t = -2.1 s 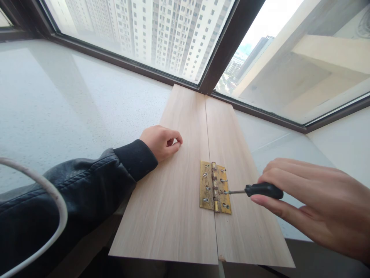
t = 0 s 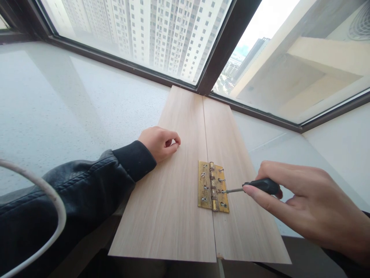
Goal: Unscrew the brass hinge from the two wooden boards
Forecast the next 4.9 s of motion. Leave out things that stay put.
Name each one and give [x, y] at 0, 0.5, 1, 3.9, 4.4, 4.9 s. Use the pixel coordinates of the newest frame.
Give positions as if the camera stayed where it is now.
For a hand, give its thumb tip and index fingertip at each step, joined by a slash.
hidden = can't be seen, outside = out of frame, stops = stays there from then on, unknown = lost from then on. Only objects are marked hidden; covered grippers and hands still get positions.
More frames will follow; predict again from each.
black-handled screwdriver: [254, 187] [271, 163] [258, 159] hidden hidden outside
wooden boards joined by brass hinge: [206, 178] [206, 178] [209, 180] [364, 193] outside outside
left hand: [176, 144]/[177, 146] [160, 129]/[148, 128] [177, 98]/[181, 102] [347, 212]/[291, 168] [222, 146]/[213, 133] [192, 136]/[188, 141]
right hand: [248, 189]/[266, 198] [277, 167]/[275, 161] [266, 162]/[261, 157] unknown

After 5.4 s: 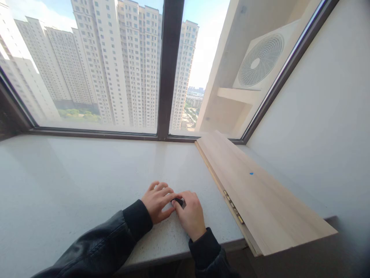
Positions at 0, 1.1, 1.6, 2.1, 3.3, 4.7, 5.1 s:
wooden boards joined by brass hinge: [251, 186] [236, 192] [244, 186] hidden hidden [237, 184] [247, 187]
left hand: [174, 206]/[178, 197] [169, 200]/[171, 196] stops
right hand: [173, 197]/[175, 191] [236, 231]/[243, 227] [269, 227]/[284, 221] unknown

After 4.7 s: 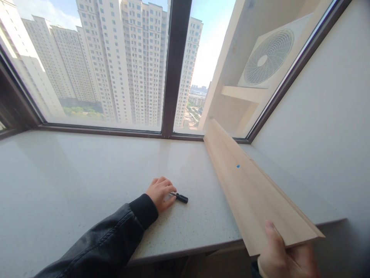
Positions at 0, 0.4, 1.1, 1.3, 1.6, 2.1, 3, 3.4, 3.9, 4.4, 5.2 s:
black-handled screwdriver: [179, 197] [179, 197] [175, 193] [168, 186] [155, 177] [148, 184] [150, 177] [147, 175] [169, 169] [189, 182] [185, 188]
wooden boards joined by brass hinge: [245, 182] [256, 186] [244, 190] [236, 194] [232, 194] [231, 196] [184, 198] [168, 199] stops
left hand: [174, 197]/[176, 194] [174, 197]/[176, 194] [170, 194]/[170, 194] [163, 185]/[163, 187] [152, 178]/[152, 179] [145, 184]/[145, 185] [147, 179]/[147, 180] [144, 175]/[144, 177] [165, 172]/[164, 172] [164, 177]/[161, 185] [164, 177]/[162, 185]
right hand: [269, 225]/[277, 225] [287, 225]/[306, 223] [240, 224]/[248, 214] [223, 240]/[222, 223] [217, 261]/[212, 240] [245, 207]/[241, 194] [207, 207]/[206, 193] [190, 204]/[190, 189] [168, 171]/[167, 167] [184, 175]/[187, 181] [186, 181]/[187, 186]

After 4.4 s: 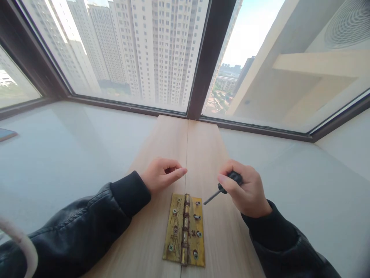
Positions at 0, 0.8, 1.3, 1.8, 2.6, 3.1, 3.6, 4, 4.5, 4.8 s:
black-handled screwdriver: [224, 187] [220, 197] [219, 198] [215, 197] [208, 201] [209, 196] [210, 196] [213, 203] [211, 197] [216, 193]
right hand: [216, 174]/[221, 184] [221, 186]/[222, 195] [220, 187]/[221, 195] [210, 196]/[212, 192] [216, 204]/[204, 193] [216, 203]/[208, 189] [227, 193]/[210, 195] [226, 193]/[209, 193] [227, 194]/[209, 182] [234, 183]/[216, 193]

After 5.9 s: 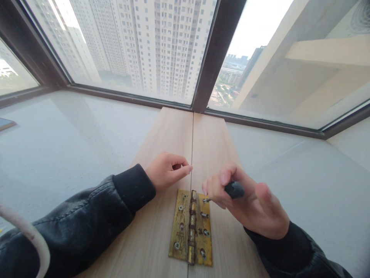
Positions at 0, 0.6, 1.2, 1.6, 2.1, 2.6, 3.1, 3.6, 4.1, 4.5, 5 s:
black-handled screwdriver: [229, 192] [226, 195] [227, 198] [236, 192] [237, 192] [233, 193] [246, 194] [242, 206] [231, 218] [242, 223] [238, 231]
right hand: [255, 185]/[225, 192] [251, 200]/[227, 193] [249, 194]/[228, 194] [264, 170]/[232, 192] [257, 169]/[232, 190] [251, 176]/[226, 189] [263, 187]/[259, 190] [248, 219]/[243, 212] [276, 274]/[234, 210] [274, 249]/[244, 216] [276, 267]/[260, 227]

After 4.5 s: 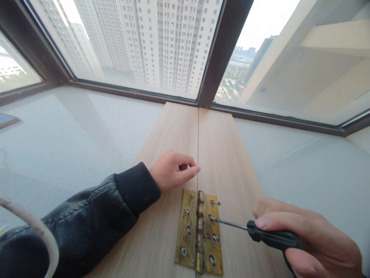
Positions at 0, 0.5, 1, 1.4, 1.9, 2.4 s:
black-handled screwdriver: [259, 232] [255, 243] [259, 238] [273, 261] [252, 224] [253, 221]
right hand: [303, 267]/[261, 225] outside/[285, 241] outside/[278, 245] [299, 248]/[277, 276] [307, 241]/[255, 223] [302, 237]/[257, 223]

